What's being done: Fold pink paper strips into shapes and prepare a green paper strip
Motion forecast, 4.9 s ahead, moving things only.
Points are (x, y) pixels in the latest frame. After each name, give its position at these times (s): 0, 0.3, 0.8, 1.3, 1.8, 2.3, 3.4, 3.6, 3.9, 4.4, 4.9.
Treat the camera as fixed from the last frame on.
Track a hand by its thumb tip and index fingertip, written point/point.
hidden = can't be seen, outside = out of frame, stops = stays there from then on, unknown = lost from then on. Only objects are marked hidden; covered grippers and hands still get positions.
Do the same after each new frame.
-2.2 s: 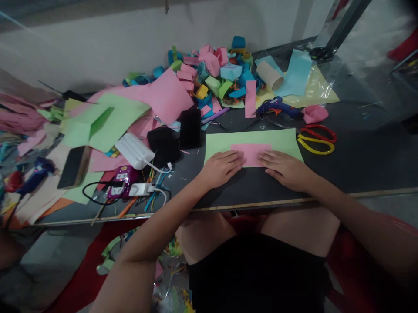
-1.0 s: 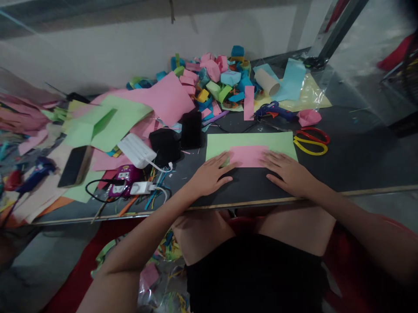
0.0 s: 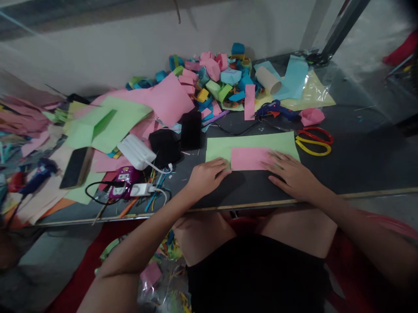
left hand: (229, 169)/(229, 168) (235, 164)/(238, 155) (231, 166)/(238, 157) (231, 163)/(236, 157) (232, 164)/(236, 155) (232, 165)/(235, 156) stops
right hand: (269, 177)/(258, 161) (269, 176)/(258, 161) (275, 170)/(263, 155) (274, 170)/(262, 159) (273, 176)/(264, 156) (274, 177)/(264, 159) (274, 177)/(265, 158) (274, 177)/(265, 158) stops

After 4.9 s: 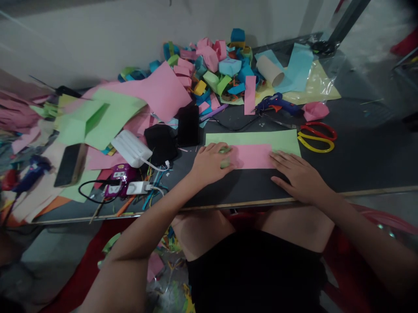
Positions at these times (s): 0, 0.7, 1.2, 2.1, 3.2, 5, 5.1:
pink paper rectangle: (252, 156) (252, 157) (250, 157) (250, 157) (253, 155) (206, 108) (205, 106)
left hand: (233, 164)/(233, 154) (232, 164)/(232, 153) (228, 159)/(232, 153) (234, 161)/(237, 148) (234, 166)/(243, 157) (200, 118)/(200, 116) (202, 116)/(199, 109)
right hand: (271, 177)/(265, 155) (272, 177)/(265, 156) (272, 177)/(265, 156) (272, 177)/(265, 157) (238, 190)/(231, 162) (280, 181)/(271, 166) (279, 181)/(270, 165)

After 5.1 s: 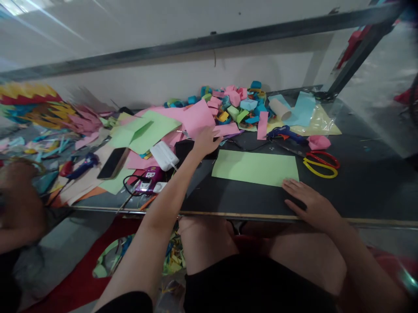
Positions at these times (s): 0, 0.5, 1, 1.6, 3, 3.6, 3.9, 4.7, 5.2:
long light green paper sheet: (255, 168) (255, 168) (255, 168) (255, 168) (256, 167) (256, 170) (256, 166) (259, 169) (255, 145)
left hand: (222, 136)/(220, 131) (250, 191)/(244, 175) (219, 182)/(214, 171) (221, 186)/(217, 175) (225, 181)/(226, 172) (224, 181)/(225, 183) (225, 160)/(226, 161) (227, 146)/(223, 153) (213, 157)/(224, 153)
right hand: (285, 198)/(278, 184) (280, 193)/(272, 176) (281, 194)/(272, 175) (298, 188)/(289, 178) (291, 197)/(281, 179) (271, 182)/(265, 181) (274, 168)/(268, 171) (282, 151)/(284, 150) (296, 152)/(287, 151)

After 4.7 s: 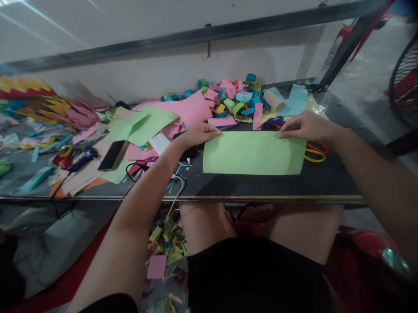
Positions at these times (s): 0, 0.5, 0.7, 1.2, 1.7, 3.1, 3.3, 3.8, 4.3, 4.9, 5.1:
long light green paper sheet: (254, 153) (251, 133) (248, 150) (248, 154) (249, 154) (247, 141) (246, 140) (248, 145) (246, 147) (236, 133) (243, 135)
left hand: (224, 133)/(220, 141) (211, 145)/(222, 141) (210, 164)/(222, 161) (211, 168)/(213, 160) (226, 167)/(228, 165) (239, 142)/(241, 145) (236, 140)/(238, 142) (229, 145)/(232, 146) (223, 145)/(224, 149) (240, 164)/(242, 161) (261, 172)/(258, 172)
right hand: (275, 137)/(277, 137) (288, 138)/(280, 137) (290, 161)/(277, 160) (290, 170)/(278, 162) (263, 164)/(262, 164) (250, 141)/(245, 141) (257, 142)/(254, 143) (273, 148)/(277, 148) (292, 151)/(294, 156) (270, 154)/(266, 154) (250, 146)/(249, 148)

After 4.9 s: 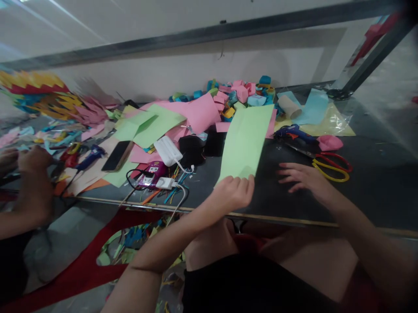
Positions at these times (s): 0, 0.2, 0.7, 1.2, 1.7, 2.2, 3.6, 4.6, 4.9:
long light green paper sheet: (246, 143) (254, 146) (281, 173) (261, 164) (258, 171) (260, 164) (258, 154) (253, 152) (248, 161)
left hand: (249, 181)/(251, 177) (273, 191)/(269, 190) (265, 152)/(268, 137) (249, 149)/(247, 150) (254, 153)/(254, 153) (250, 147)/(250, 144) (220, 129)/(220, 132) (217, 127)/(216, 127) (247, 141)/(246, 136)
right hand: (285, 171)/(279, 168) (262, 161)/(260, 160) (264, 144)/(269, 146) (264, 151)/(260, 141) (257, 154)/(257, 144) (268, 145)/(265, 138) (285, 146)/(285, 150) (280, 151)/(284, 154) (276, 155)/(281, 157)

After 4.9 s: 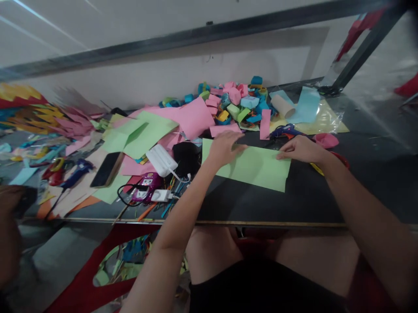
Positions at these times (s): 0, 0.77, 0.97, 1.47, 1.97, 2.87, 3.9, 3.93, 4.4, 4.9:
long light green paper sheet: (246, 164) (244, 169) (243, 166) (247, 160) (253, 159) (264, 155) (263, 188) (262, 187) (263, 166) (251, 158)
left hand: (244, 144)/(242, 139) (245, 152)/(250, 154) (248, 152)/(252, 154) (243, 145)/(243, 148) unknown
right hand: (275, 157)/(279, 158) (255, 153)/(256, 148) (267, 152)/(268, 148) (299, 142)/(304, 139) (271, 136)/(262, 134) (269, 135)/(271, 134) (261, 148)/(264, 146) (261, 148)/(264, 146) (278, 136)/(281, 135) (368, 116)/(338, 110)

